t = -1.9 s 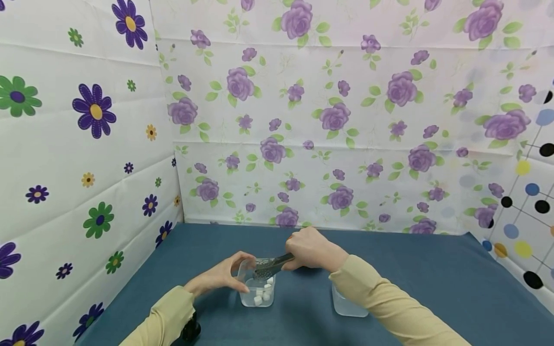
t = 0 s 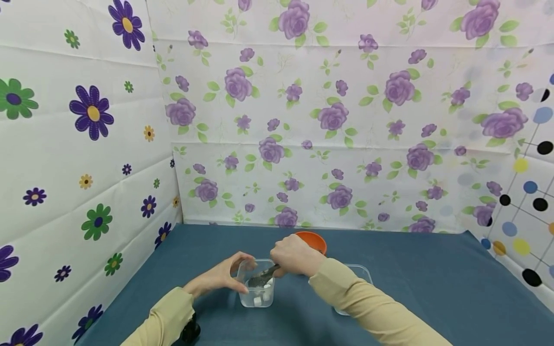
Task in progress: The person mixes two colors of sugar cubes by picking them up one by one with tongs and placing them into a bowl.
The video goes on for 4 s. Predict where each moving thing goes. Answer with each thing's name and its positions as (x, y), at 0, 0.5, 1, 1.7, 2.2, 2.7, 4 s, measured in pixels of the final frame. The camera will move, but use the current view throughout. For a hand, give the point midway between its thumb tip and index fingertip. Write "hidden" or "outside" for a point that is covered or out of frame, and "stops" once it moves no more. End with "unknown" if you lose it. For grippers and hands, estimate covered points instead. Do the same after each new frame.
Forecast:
metal tongs: (267, 275) (270, 269) (273, 260) (277, 257) (292, 242) (317, 234) (305, 242)
white sugar cube: (258, 289) (257, 284) (256, 276) (260, 271) (275, 252) (299, 244) hidden
right hand: (277, 269) (281, 267) (283, 259) (285, 255) (305, 246) (327, 239) (311, 244)

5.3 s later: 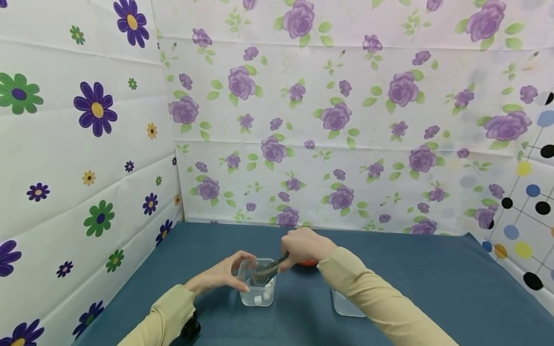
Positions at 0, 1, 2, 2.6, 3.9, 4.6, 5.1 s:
metal tongs: (273, 267) (269, 272) (268, 274) (275, 266) (316, 244) (328, 234) (326, 231)
white sugar cube: (258, 299) (258, 299) hidden (258, 282) (297, 253) (308, 242) (307, 240)
right hand: (285, 263) (276, 265) (275, 271) (287, 266) (324, 247) (340, 239) (332, 237)

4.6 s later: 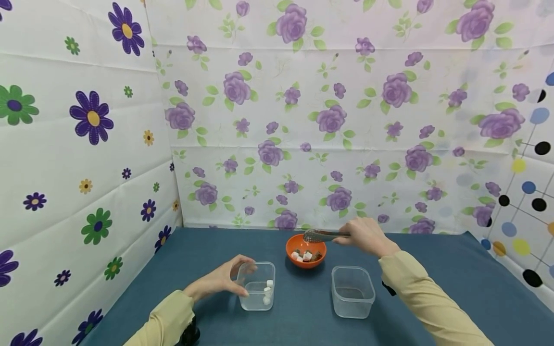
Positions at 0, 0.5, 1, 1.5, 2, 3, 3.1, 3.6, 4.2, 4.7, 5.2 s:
metal tongs: (325, 235) (323, 233) (323, 235) (314, 237) (297, 244) (273, 270) (271, 273) (266, 278) (265, 283) (266, 276) (272, 271)
right hand: (338, 240) (330, 239) (329, 240) (323, 242) (310, 247) (282, 265) (280, 265) (271, 266) (263, 266) (273, 268) (283, 268)

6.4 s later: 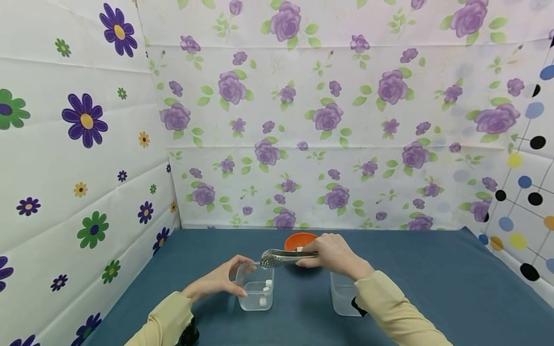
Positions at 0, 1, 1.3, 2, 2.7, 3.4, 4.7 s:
metal tongs: (287, 256) (324, 236) (329, 234) (328, 236) (321, 241) (292, 255) (267, 273)
white sugar cube: (263, 266) (303, 244) (308, 241) (309, 251) hidden hidden hidden
right hand: (297, 261) (330, 239) (335, 238) (333, 239) (328, 244) (307, 259) (273, 264)

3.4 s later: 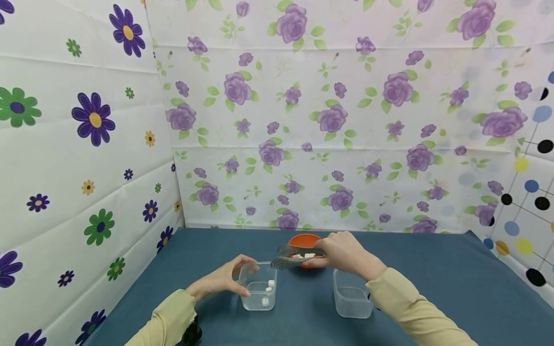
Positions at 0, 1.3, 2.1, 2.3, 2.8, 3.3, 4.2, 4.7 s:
metal tongs: (295, 256) (270, 273) (268, 280) (268, 277) (274, 268) (279, 265) (292, 253) (316, 244)
white sugar cube: (268, 289) hidden hidden hidden (262, 284) (261, 280) (269, 264) (292, 253)
right hand: (311, 260) (276, 264) (270, 272) (273, 267) (285, 264) (294, 264) (301, 258) (323, 246)

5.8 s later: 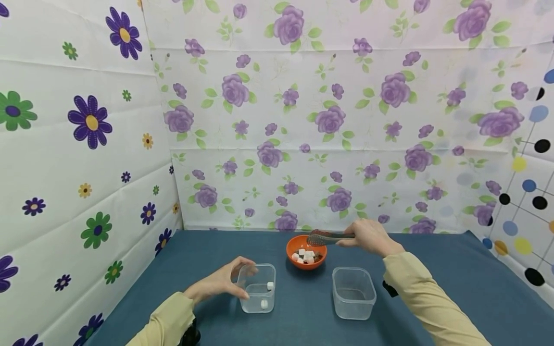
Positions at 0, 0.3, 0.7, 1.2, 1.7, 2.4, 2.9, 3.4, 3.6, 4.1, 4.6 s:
metal tongs: (330, 236) (330, 237) (325, 240) (309, 245) (288, 257) (272, 270) (268, 277) (265, 283) (267, 282) (267, 280) (271, 273)
white sugar cube: (270, 285) (270, 285) (270, 285) (270, 285) (270, 285) (270, 285) hidden hidden hidden hidden (258, 287)
right hand: (339, 245) (340, 245) (333, 247) (316, 248) (299, 258) (281, 262) (272, 257) (268, 262) (268, 265) (272, 265) (282, 270)

